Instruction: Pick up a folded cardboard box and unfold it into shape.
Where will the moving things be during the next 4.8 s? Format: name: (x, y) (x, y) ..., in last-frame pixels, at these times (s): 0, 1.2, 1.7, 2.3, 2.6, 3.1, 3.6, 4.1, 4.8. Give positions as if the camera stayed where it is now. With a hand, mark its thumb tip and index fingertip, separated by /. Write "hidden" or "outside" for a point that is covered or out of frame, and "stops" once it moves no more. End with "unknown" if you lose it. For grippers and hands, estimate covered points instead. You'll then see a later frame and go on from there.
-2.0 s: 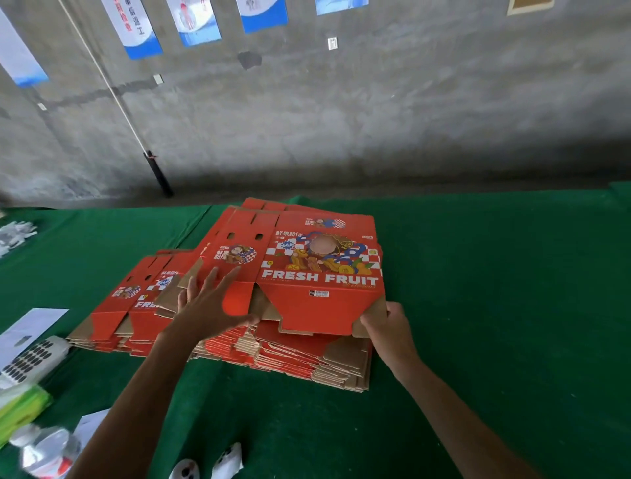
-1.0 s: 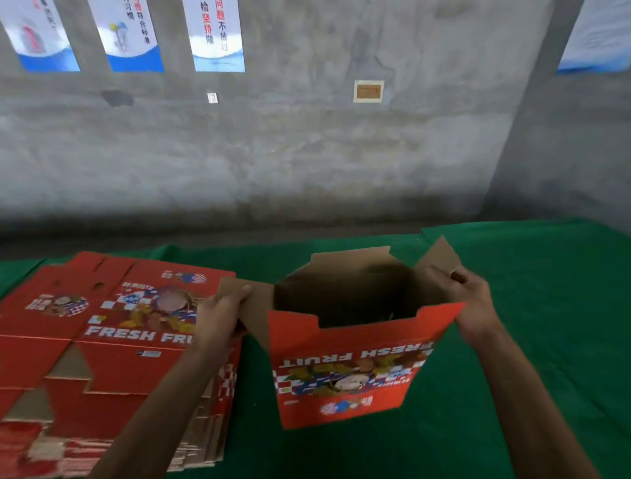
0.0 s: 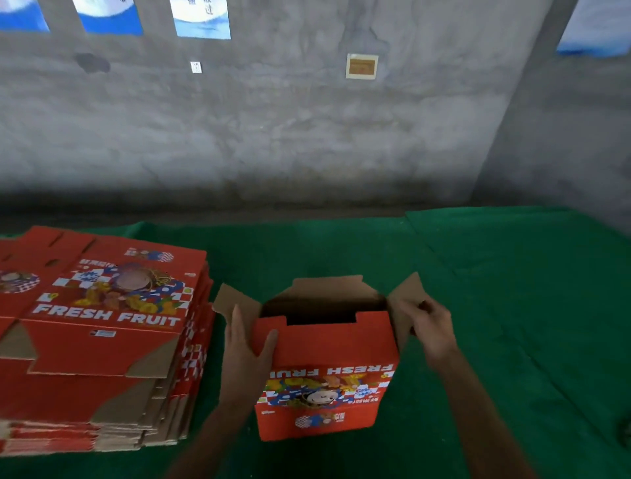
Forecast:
red cardboard fruit box: (323, 360) (325, 341) (317, 345) (312, 347) (309, 345) (325, 305) (329, 274) (357, 303) (331, 289)
left hand: (275, 329)/(236, 304) (300, 329)/(295, 311) (265, 314)/(266, 303) (261, 305)/(248, 312) (248, 306)/(248, 301) (241, 278)/(259, 284) (276, 275)/(288, 292) (319, 296)/(320, 297) (303, 304)/(319, 309)
right hand: (400, 304)/(398, 303) (343, 271)/(352, 271) (344, 315)/(349, 291) (375, 329)/(364, 342) (369, 332)/(359, 351) (379, 295)/(361, 313) (347, 320)/(374, 277) (323, 367)/(323, 342) (318, 356)/(320, 322)

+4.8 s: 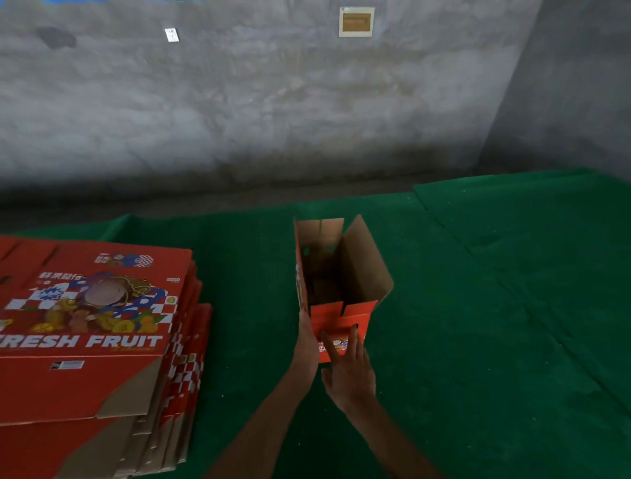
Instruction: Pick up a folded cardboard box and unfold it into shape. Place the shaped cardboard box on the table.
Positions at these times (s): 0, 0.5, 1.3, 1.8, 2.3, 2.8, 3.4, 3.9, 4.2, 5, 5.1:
red cardboard fruit box: (335, 291) (326, 234) (322, 228) stops
red cardboard fruit box: (64, 316) (64, 316) (64, 316) (78, 321) (208, 245) (311, 294) (337, 362) (335, 364) (327, 360) (339, 358) (338, 353)
left hand: (303, 309)/(323, 311) (300, 252)/(323, 254) (181, 304)/(179, 287) (75, 405)/(24, 368) (68, 357)/(55, 309) (223, 317)/(240, 295) (228, 308)/(224, 335) (239, 343)/(262, 330) (235, 331)/(241, 313) (307, 335)/(311, 307) (309, 334)/(311, 313)
right hand: (324, 365)/(325, 327) (319, 294)/(319, 263) (181, 323)/(190, 297) (100, 403)/(119, 368) (257, 251)/(247, 227) (409, 229)/(428, 209) (420, 285)/(408, 273) (422, 307)/(413, 296) (415, 295)/(405, 286) (361, 284)/(366, 290) (360, 286)/(365, 278)

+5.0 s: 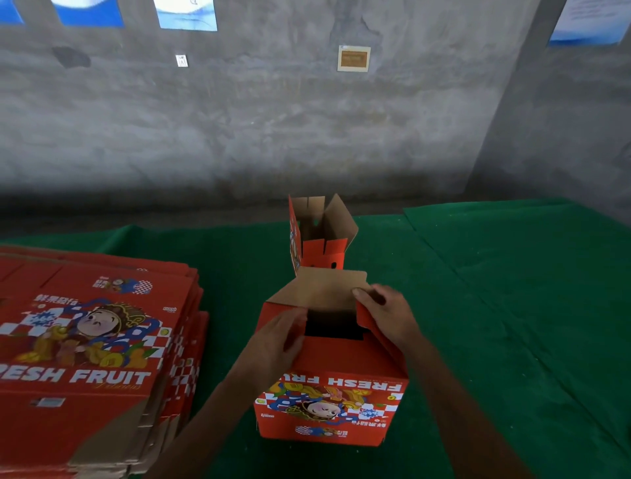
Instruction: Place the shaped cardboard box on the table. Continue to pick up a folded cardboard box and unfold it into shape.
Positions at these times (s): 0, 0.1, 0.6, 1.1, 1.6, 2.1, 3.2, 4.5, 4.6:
red cardboard fruit box: (330, 363) (329, 360) (330, 373) (319, 360) (301, 358) (377, 297) (372, 253) stops
red cardboard fruit box: (69, 346) (69, 346) (69, 346) (69, 346) (69, 346) (69, 346) (69, 346) (121, 325) (144, 326)
left hand: (303, 334)/(307, 310) (305, 334)/(307, 316) (318, 327)/(299, 297) (296, 309)/(279, 287) (267, 312)/(256, 291) (312, 278)/(331, 283) (339, 264)/(355, 260) (37, 388)/(5, 377) (50, 393)/(45, 373)
right hand: (353, 290)/(357, 297) (352, 293)/(356, 287) (347, 331)/(355, 301) (371, 342)/(370, 352) (363, 342)/(356, 351) (393, 301)/(377, 284) (365, 286)/(361, 281) (149, 378)/(169, 368) (168, 373)/(192, 359)

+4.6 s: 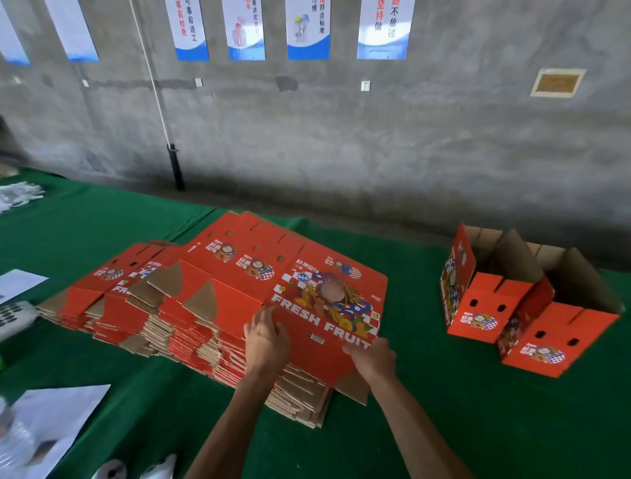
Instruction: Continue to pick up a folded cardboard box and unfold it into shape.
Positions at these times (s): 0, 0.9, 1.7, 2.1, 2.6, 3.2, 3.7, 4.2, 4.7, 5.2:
red cardboard fruit box: (301, 301) (474, 375) (456, 376) (442, 409) (440, 401) (456, 409) (449, 421) (448, 418) (455, 421) (447, 414)
left hand: (277, 327)/(274, 311) (445, 408)/(445, 366) (376, 297)/(380, 305) (370, 318)/(385, 317) (418, 327)/(385, 297) (447, 353)/(450, 337) (452, 356)/(445, 330) (456, 371)/(444, 370) (476, 419)/(459, 379) (460, 397)/(445, 349)
right hand: (345, 349)/(361, 346) (624, 431)/(616, 435) outside (595, 362)/(576, 374) (598, 341)/(565, 351) (517, 369)/(542, 329) (495, 375)/(509, 348) (490, 382)/(541, 363) (502, 400)/(560, 371) (537, 445)/(540, 470)

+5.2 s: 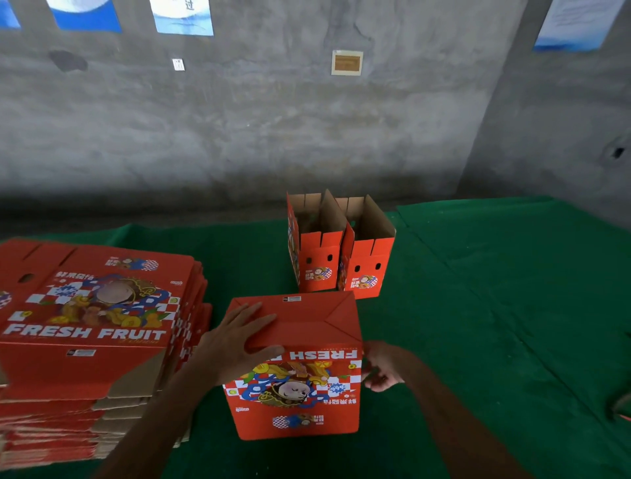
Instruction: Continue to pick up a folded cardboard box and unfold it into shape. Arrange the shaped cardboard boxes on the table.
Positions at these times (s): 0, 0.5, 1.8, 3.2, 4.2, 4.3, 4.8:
red cardboard fruit box: (296, 363) (291, 358) (445, 294) (436, 278) stops
red cardboard fruit box: (74, 311) (74, 311) (74, 311) (51, 319) (305, 313) (308, 337) (305, 367)
left hand: (280, 348)/(272, 311) (253, 341)/(256, 310) (426, 300)/(426, 300) (41, 385)/(13, 365) (151, 264)/(164, 267) (161, 281)/(165, 272) (202, 358)/(223, 337)
right hand: (354, 355)/(357, 372) (349, 331)/(352, 350) (419, 340)/(423, 325) (147, 372)/(163, 360) (401, 277)/(396, 278) (397, 291)/(390, 281) (403, 301)/(406, 301)

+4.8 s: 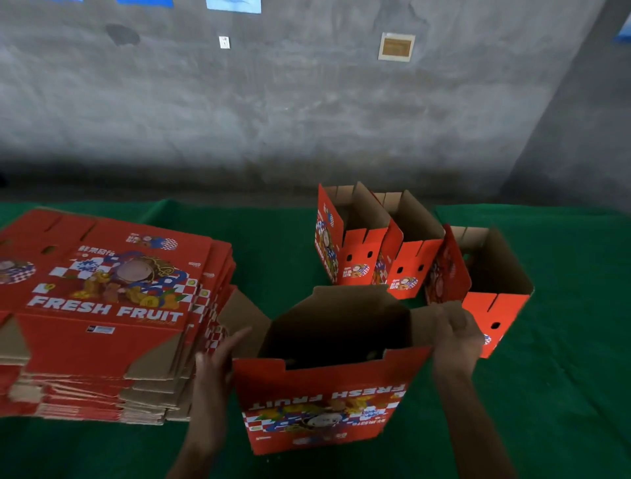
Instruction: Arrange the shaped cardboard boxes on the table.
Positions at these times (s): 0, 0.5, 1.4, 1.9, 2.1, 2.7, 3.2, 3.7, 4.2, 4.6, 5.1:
red cardboard fruit box: (330, 370) (335, 366) (338, 371) (315, 358) (307, 353) (304, 291) (311, 244) (308, 240) stops
red cardboard fruit box: (89, 288) (89, 288) (89, 288) (89, 288) (89, 288) (89, 288) (89, 288) (89, 288) (91, 291) (121, 289) (257, 287)
left hand: (228, 347)/(249, 328) (275, 336)/(248, 296) (307, 323)/(303, 302) (272, 319)/(270, 300) (252, 329)/(260, 307) (261, 299)/(276, 285) (299, 256)/(291, 239) (254, 251)/(258, 236) (86, 322)/(28, 304) (56, 349)/(78, 303) (203, 373)/(203, 322)
right hand: (439, 312)/(442, 312) (410, 314)/(392, 310) (383, 302)/(387, 307) (387, 357)/(374, 352) (382, 359)/(368, 334) (297, 360)/(285, 326) (305, 296)/(302, 274) (250, 281)/(250, 271) (161, 351)/(176, 331) (188, 334)/(207, 297) (349, 291)/(352, 267)

